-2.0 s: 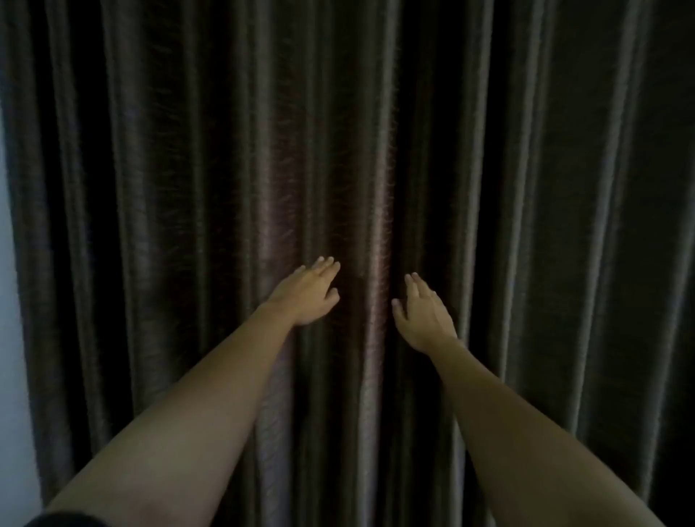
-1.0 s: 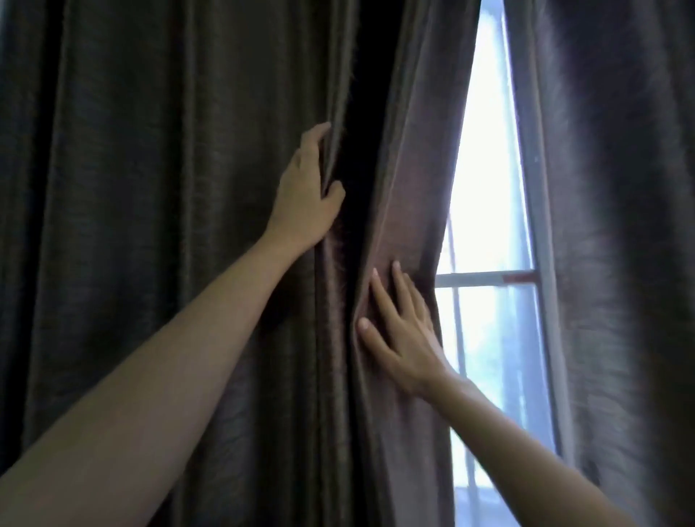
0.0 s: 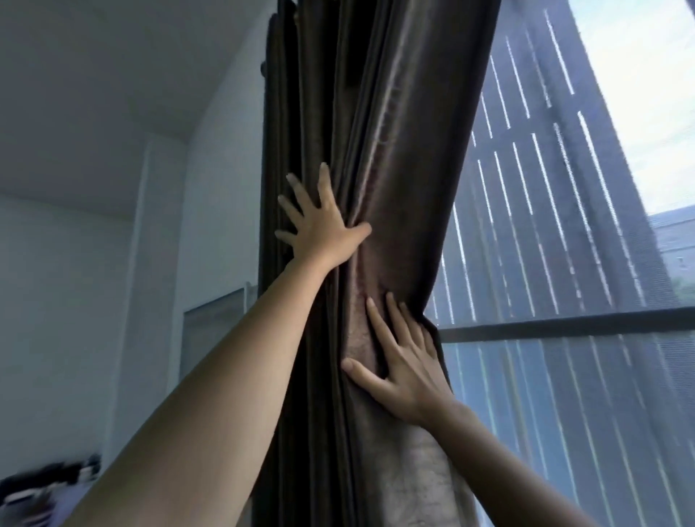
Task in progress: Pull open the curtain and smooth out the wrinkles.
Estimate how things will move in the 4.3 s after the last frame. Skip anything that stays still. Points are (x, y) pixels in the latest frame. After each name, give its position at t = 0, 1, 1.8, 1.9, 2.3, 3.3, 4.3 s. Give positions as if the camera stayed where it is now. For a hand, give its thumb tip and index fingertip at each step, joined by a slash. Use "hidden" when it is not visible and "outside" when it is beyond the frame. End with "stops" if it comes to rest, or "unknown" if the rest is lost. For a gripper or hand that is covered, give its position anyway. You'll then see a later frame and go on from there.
brown curtain panel: (364, 261) (304, 322) (320, 292) (320, 292) (320, 292) hidden hidden
left hand: (368, 225)/(320, 163) (282, 295)/(275, 291) (478, 209)/(493, 127) (608, 181)/(611, 88) unknown
right hand: (350, 363)/(370, 291) (263, 418)/(286, 352) (591, 381)/(616, 272) outside unknown

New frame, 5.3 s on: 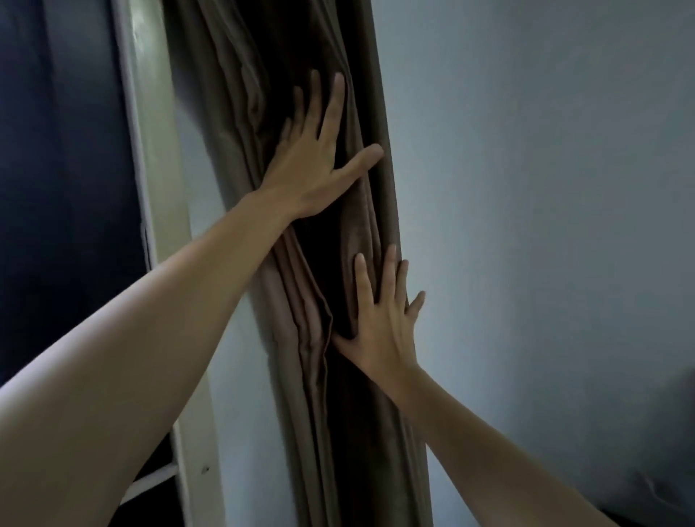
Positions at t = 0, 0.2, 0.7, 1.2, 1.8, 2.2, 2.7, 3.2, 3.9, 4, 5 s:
brown curtain panel: (331, 255) (327, 261) (316, 477) outside outside outside outside outside outside outside outside
left hand: (375, 149)/(332, 77) (356, 158)/(307, 88) (315, 348)/(176, 277) outside outside outside outside outside outside outside outside
right hand: (324, 331)/(361, 252) (321, 350)/(370, 268) outside/(300, 409) outside/(247, 489) (222, 502)/(207, 436) outside/(191, 453) (417, 503)/(325, 503) outside outside outside outside

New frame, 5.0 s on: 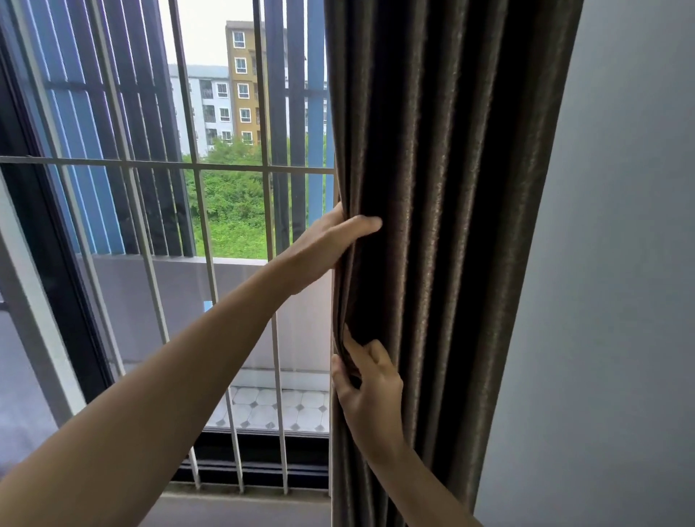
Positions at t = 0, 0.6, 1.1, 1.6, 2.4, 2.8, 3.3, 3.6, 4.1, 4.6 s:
brown curtain panel: (429, 255) (422, 261) (425, 268) (435, 272) (439, 274) (440, 281) (436, 276) (440, 280) (446, 290) (450, 291)
left hand: (375, 231)/(381, 226) (341, 247)/(349, 215) (351, 275)/(370, 267) (384, 275)/(391, 256) (375, 274)/(382, 264) (396, 287)/(402, 277) (386, 279)/(391, 263) (385, 275)/(392, 258) (403, 283)/(409, 263) (399, 285)/(413, 272)
right hand: (336, 360)/(342, 328) (378, 279)/(370, 245) (371, 387)/(356, 353) (363, 391)/(348, 381) (383, 363)/(385, 346) (379, 363)/(376, 354) (433, 286)/(475, 242) (406, 342)/(405, 333) (394, 373)/(386, 351) (495, 294)/(557, 250)

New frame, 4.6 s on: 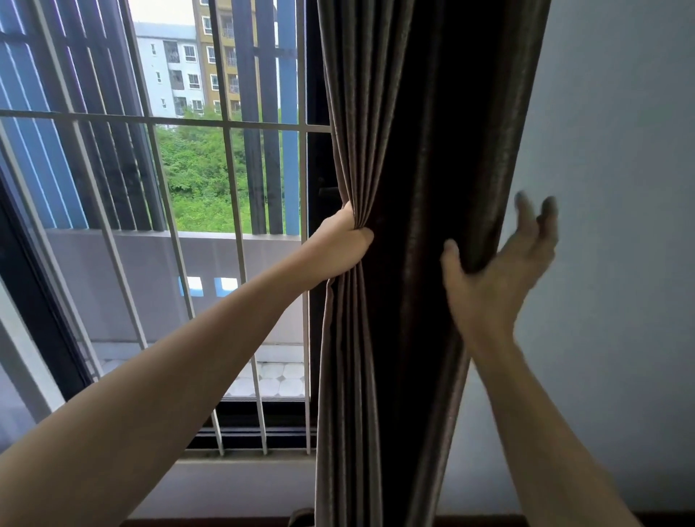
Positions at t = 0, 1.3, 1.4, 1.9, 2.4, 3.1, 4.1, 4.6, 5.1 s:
brown curtain panel: (413, 244) (387, 210) (386, 205) (381, 198) (379, 210) (386, 203) (494, 231) (542, 228) (500, 233)
brown fabric tieback strap: hidden (423, 347) (423, 347) (423, 347) (423, 347) (423, 347) (423, 347) (412, 375) (369, 344)
left hand: (362, 238)/(377, 227) (364, 238)/(369, 246) (364, 246)/(365, 248) (350, 251)/(354, 234) (346, 239)/(350, 245) (376, 214)/(365, 208) (376, 252)/(381, 256) (409, 319)/(399, 311) (387, 309)/(381, 319)
right hand: (455, 244)/(514, 199) (389, 281)/(387, 253) (412, 238)/(388, 230) (418, 201)/(376, 220) (418, 204)/(388, 221) (353, 258)/(377, 231) (461, 279)/(465, 251) (510, 270)/(516, 244) (470, 275)/(473, 251)

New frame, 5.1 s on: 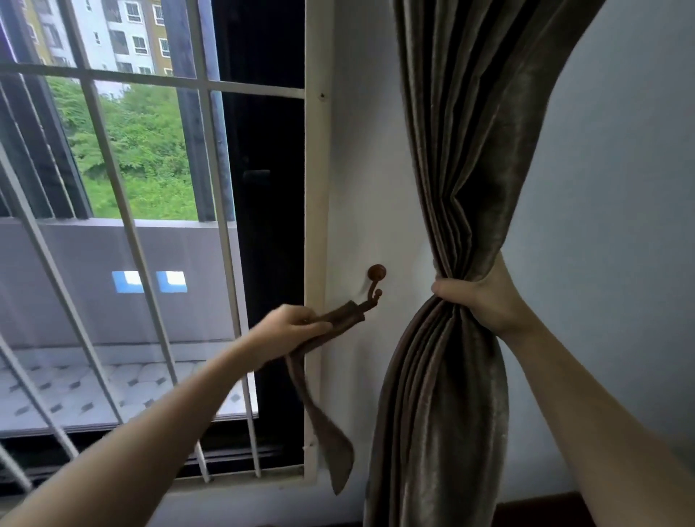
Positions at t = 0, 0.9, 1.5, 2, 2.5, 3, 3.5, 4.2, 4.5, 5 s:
brown curtain panel: (469, 234) (308, 212) (330, 215) (331, 220) (324, 212) (321, 224) (327, 226) (329, 225) (323, 219) (322, 226)
brown fabric tieback strap: (304, 380) (255, 443) (313, 468) (386, 453) (377, 361) (373, 346) (315, 361) (309, 359) (305, 361) (246, 321)
left hand: (333, 325)/(326, 337) (307, 354)/(286, 356) (340, 347)/(338, 358) (360, 327)/(309, 301) (355, 296)/(309, 270) (356, 295)/(309, 270) (310, 327)/(320, 285) (325, 317)/(324, 295) (311, 314)/(310, 301) (284, 293)/(296, 293)
right hand: (432, 288)/(436, 258) (270, 267)/(327, 206) (290, 191)/(316, 163) (292, 195)/(313, 173) (295, 240)/(307, 196) (375, 300)/(368, 288) (324, 354)/(339, 286) (312, 349)/(322, 281) (308, 348)/(319, 283) (307, 340)/(319, 273)

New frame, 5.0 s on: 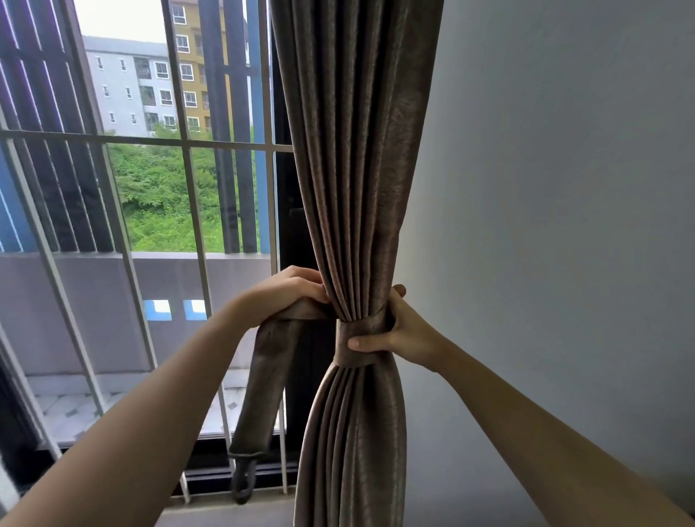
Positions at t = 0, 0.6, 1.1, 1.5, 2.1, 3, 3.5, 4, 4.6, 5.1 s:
brown fabric tieback strap: (315, 315) (350, 333) (343, 322) (343, 312) (338, 310) (326, 318) (337, 327) (359, 356) (377, 321) (380, 313)
left hand: (331, 301)/(340, 301) (337, 313)/(338, 308) (325, 296)/(329, 286) (316, 283)/(316, 277) (313, 293)/(302, 300) (297, 326)/(290, 324) (297, 356)/(286, 359) (377, 336)/(364, 351) (357, 318)/(365, 312) (371, 294)/(351, 286)
right hand: (349, 339)/(356, 287) (345, 344)/(357, 298) (334, 319)/(361, 278) (329, 316)/(366, 263) (354, 307)/(360, 295) (338, 314)/(363, 274) (386, 343)/(389, 298) (400, 350)/(373, 314) (391, 338)/(372, 309) (404, 306)/(412, 305)

